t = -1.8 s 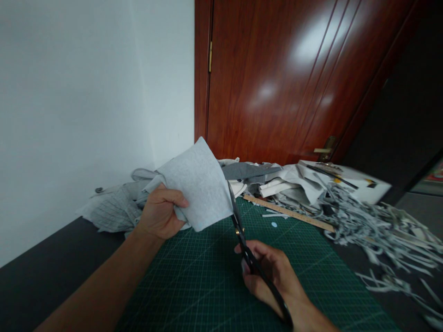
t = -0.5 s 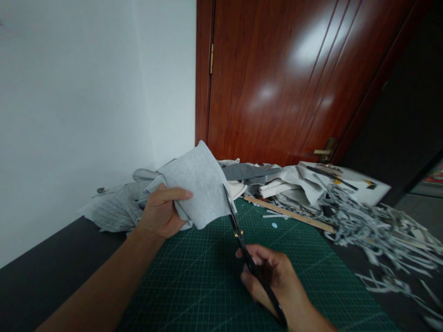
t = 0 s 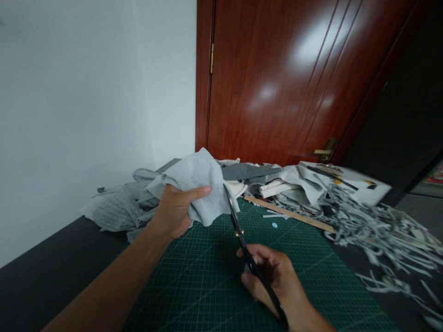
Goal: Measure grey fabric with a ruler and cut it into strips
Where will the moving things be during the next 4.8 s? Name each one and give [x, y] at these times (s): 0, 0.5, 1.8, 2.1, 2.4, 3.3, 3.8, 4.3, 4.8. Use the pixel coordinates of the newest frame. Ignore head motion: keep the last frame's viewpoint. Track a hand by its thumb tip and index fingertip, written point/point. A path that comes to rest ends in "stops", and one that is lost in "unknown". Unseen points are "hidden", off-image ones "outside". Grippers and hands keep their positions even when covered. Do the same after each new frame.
light grey fabric piece: [197, 187] [200, 187] [204, 187] [205, 188] [206, 190] [212, 193] [214, 195] stops
left hand: [218, 188]/[206, 163] [226, 193]/[212, 168] [230, 198]/[216, 171] [230, 195]/[214, 168] [230, 196]/[216, 170] [237, 205]/[229, 181] [240, 208]/[230, 185] stops
right hand: [236, 280]/[235, 261] [234, 283]/[233, 261] [237, 277]/[236, 264] [233, 276]/[234, 265] [234, 273]/[234, 265] [236, 279]/[237, 262] [244, 276]/[238, 261] [243, 273]/[238, 263] [234, 272]/[238, 264]

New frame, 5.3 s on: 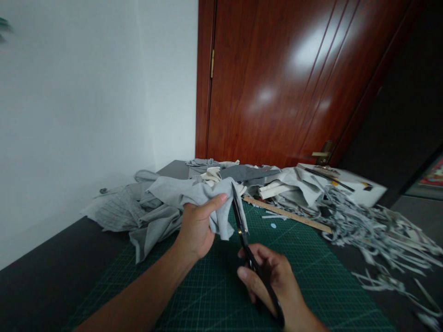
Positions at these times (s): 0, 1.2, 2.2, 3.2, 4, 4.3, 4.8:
left hand: [232, 195]/[220, 178] [236, 202]/[226, 183] [235, 202]/[224, 184] [239, 207]/[228, 186] [236, 198]/[225, 183] [233, 200]/[221, 184] [236, 205]/[226, 191]

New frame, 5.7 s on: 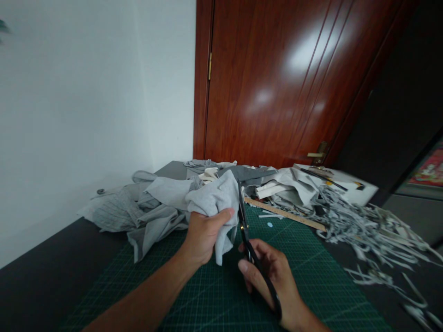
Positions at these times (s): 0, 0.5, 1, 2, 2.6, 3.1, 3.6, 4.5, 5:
black tailor scissors: [248, 248] [249, 247] [252, 245] [261, 236] [260, 234] [260, 232] [286, 220] [294, 213] [300, 214]
light grey fabric piece: [216, 201] [216, 202] [220, 204] [230, 212] [229, 211] [224, 207] [241, 241] [259, 233] [259, 224]
left hand: [237, 209]/[228, 193] [236, 209]/[227, 193] [241, 213]/[231, 197] [250, 223]/[243, 212] [250, 220]/[241, 208] [245, 217]/[236, 204] [242, 266]/[249, 233] [265, 304]/[282, 282] [275, 269]/[272, 229]
right hand: [237, 261]/[238, 261] [233, 264]/[239, 260] [240, 266]/[243, 253] [259, 247]/[248, 243] [252, 245]/[252, 249] [248, 238]/[252, 240] [288, 218]/[274, 223] [278, 209]/[279, 213] [284, 208]/[284, 214]

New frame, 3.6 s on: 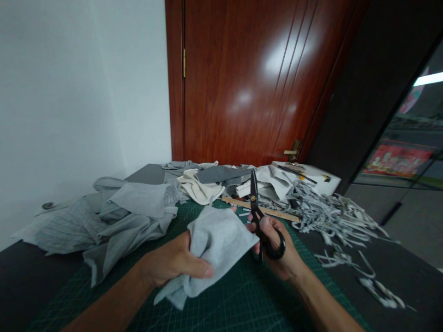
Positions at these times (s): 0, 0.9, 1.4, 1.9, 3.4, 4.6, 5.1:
black tailor scissors: [258, 219] [265, 212] [271, 212] [259, 220] [248, 230] [210, 256] [212, 258]
light grey fabric piece: [214, 247] [232, 237] [233, 227] [220, 227] [221, 249] [165, 190] [161, 193]
thin grey fabric strip: [215, 213] [211, 224] stops
left hand: [213, 276]/[223, 238] [241, 309]/[258, 282] [249, 271]/[247, 230] [229, 222]/[227, 216] [235, 232]/[239, 237] [169, 182]/[173, 166] unknown
right hand: [258, 218]/[249, 223] [250, 210]/[253, 213] [256, 208]/[258, 214] [244, 216]/[249, 219] [231, 245]/[237, 233] [201, 296]/[201, 268] [203, 301]/[203, 266]

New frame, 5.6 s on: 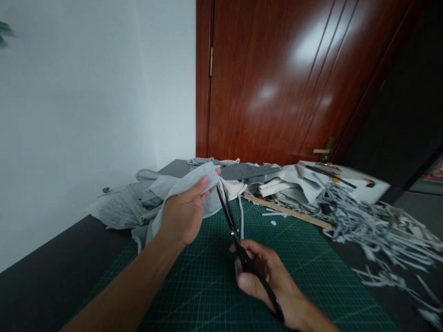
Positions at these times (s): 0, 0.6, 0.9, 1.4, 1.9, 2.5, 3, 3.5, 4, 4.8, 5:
light grey fabric piece: [192, 187] [196, 190] [195, 191] [197, 195] [197, 199] [197, 199] [199, 193] [198, 191] [196, 188] [202, 192] [202, 192]
left hand: [210, 175]/[210, 169] [212, 174]/[226, 165] [211, 176]/[225, 163] [218, 184]/[229, 168] [226, 201]/[232, 173] [223, 206]/[231, 174] [204, 177]/[214, 174] unknown
right hand: [234, 289]/[230, 257] [239, 303]/[228, 256] [246, 299]/[231, 253] [250, 298]/[233, 253] [249, 289]/[235, 255] [235, 285]/[234, 263] [228, 292]/[232, 268] [227, 292]/[231, 267] [236, 299]/[234, 265] [237, 290]/[233, 260] [235, 286]/[235, 264]

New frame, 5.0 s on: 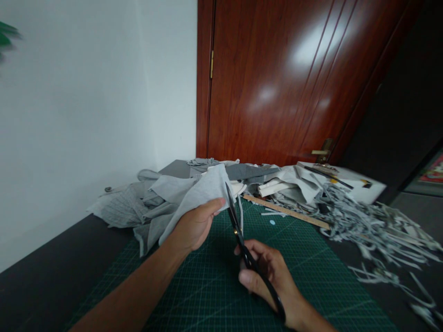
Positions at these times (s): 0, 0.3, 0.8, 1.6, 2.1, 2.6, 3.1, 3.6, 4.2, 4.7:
black tailor scissors: [244, 251] [245, 250] [245, 250] [247, 248] [247, 247] [246, 246] [247, 247] [248, 244] stops
light grey fabric piece: [204, 191] [204, 191] [204, 191] [210, 198] [210, 197] [209, 196] [212, 198] [216, 201] [214, 200] [217, 202]
left hand: [228, 199]/[232, 189] [228, 198]/[233, 193] [229, 198]/[235, 189] [236, 206]/[240, 209] [236, 204]/[240, 203] [234, 199]/[234, 186] [237, 201]/[237, 186] [242, 208]/[248, 202] [241, 206]/[246, 192] [244, 211]/[251, 198]
right hand: [236, 280]/[235, 261] [235, 276]/[237, 264] [232, 278]/[237, 265] [237, 273]/[240, 262] [234, 270]/[241, 265] [231, 273]/[240, 263] [235, 275]/[241, 263] [236, 271]/[242, 258] [233, 268]/[241, 257] [235, 267]/[242, 255]

